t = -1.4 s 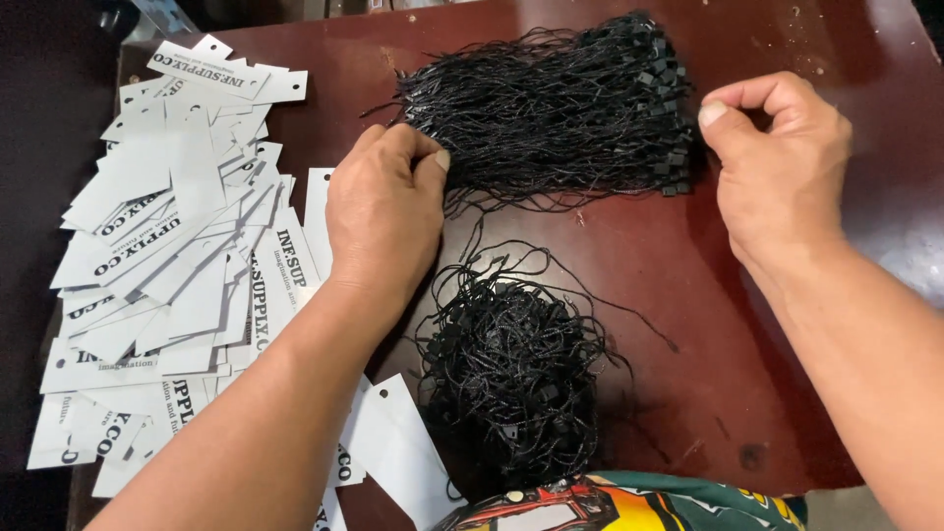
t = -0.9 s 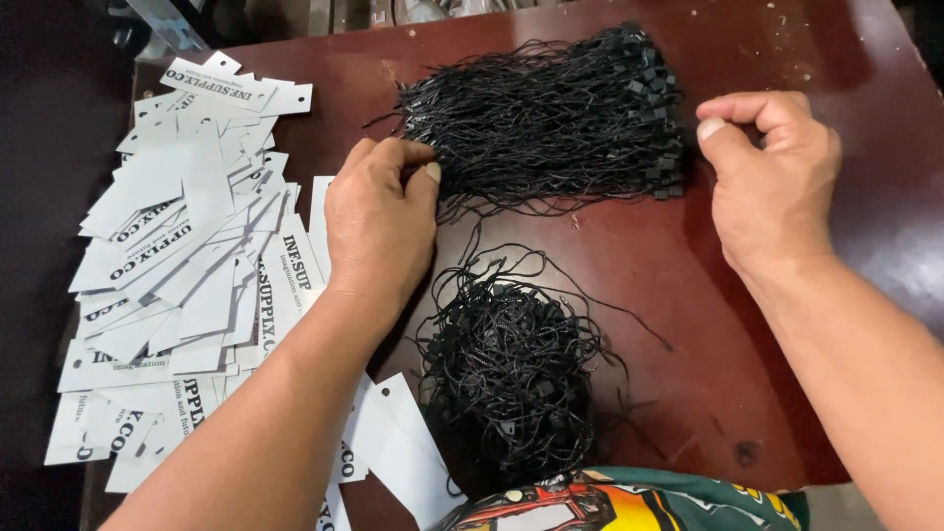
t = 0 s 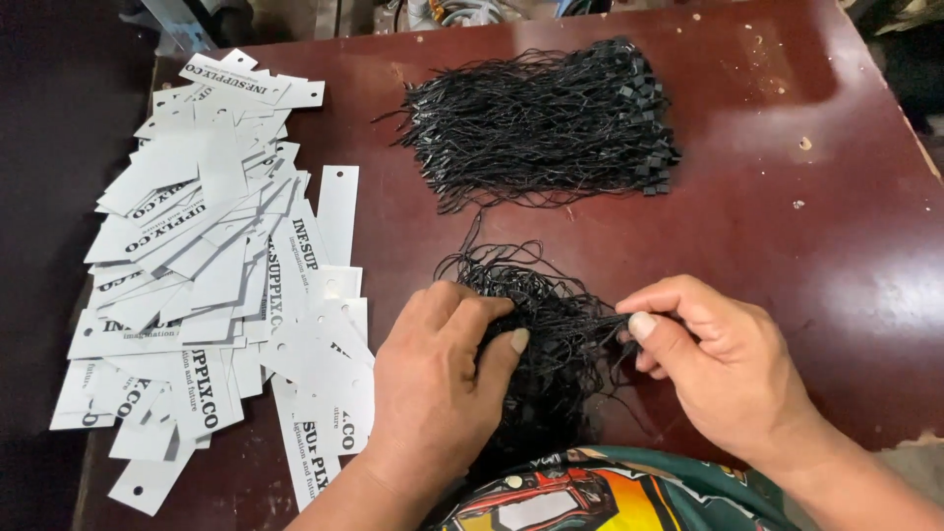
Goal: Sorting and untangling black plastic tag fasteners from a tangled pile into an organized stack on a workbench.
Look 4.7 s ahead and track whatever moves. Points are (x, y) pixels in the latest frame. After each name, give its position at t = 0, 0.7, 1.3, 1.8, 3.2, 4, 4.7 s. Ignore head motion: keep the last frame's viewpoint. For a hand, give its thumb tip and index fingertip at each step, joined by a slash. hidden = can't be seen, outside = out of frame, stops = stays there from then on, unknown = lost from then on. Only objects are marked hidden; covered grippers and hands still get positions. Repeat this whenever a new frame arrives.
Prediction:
black string tag fastener: (605, 323) (648, 300) (642, 319) (650, 336) (728, 268) (568, 149) (558, 156)
left hand: (515, 329)/(506, 305) (509, 328)/(498, 289) (549, 317)/(544, 332) (639, 377)/(666, 318) (586, 370)/(581, 381) (445, 158)/(440, 169) (427, 167)/(429, 171)
right hand: (643, 322)/(624, 316) (717, 273)/(704, 279) (714, 341)/(743, 314) (671, 332)/(642, 324) (886, 172)/(911, 180) (694, 136)/(695, 133) (689, 142)/(683, 139)

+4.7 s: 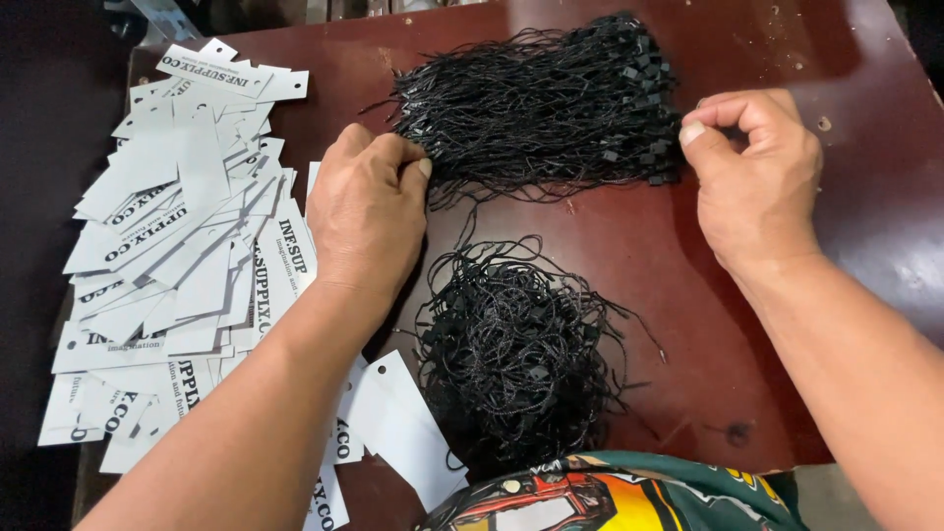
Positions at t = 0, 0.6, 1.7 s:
left hand: (418, 162)/(420, 166) (516, 360)/(503, 332) (508, 347)/(501, 312)
right hand: (697, 129)/(691, 126) (604, 369)/(596, 362) (601, 398)/(629, 403)

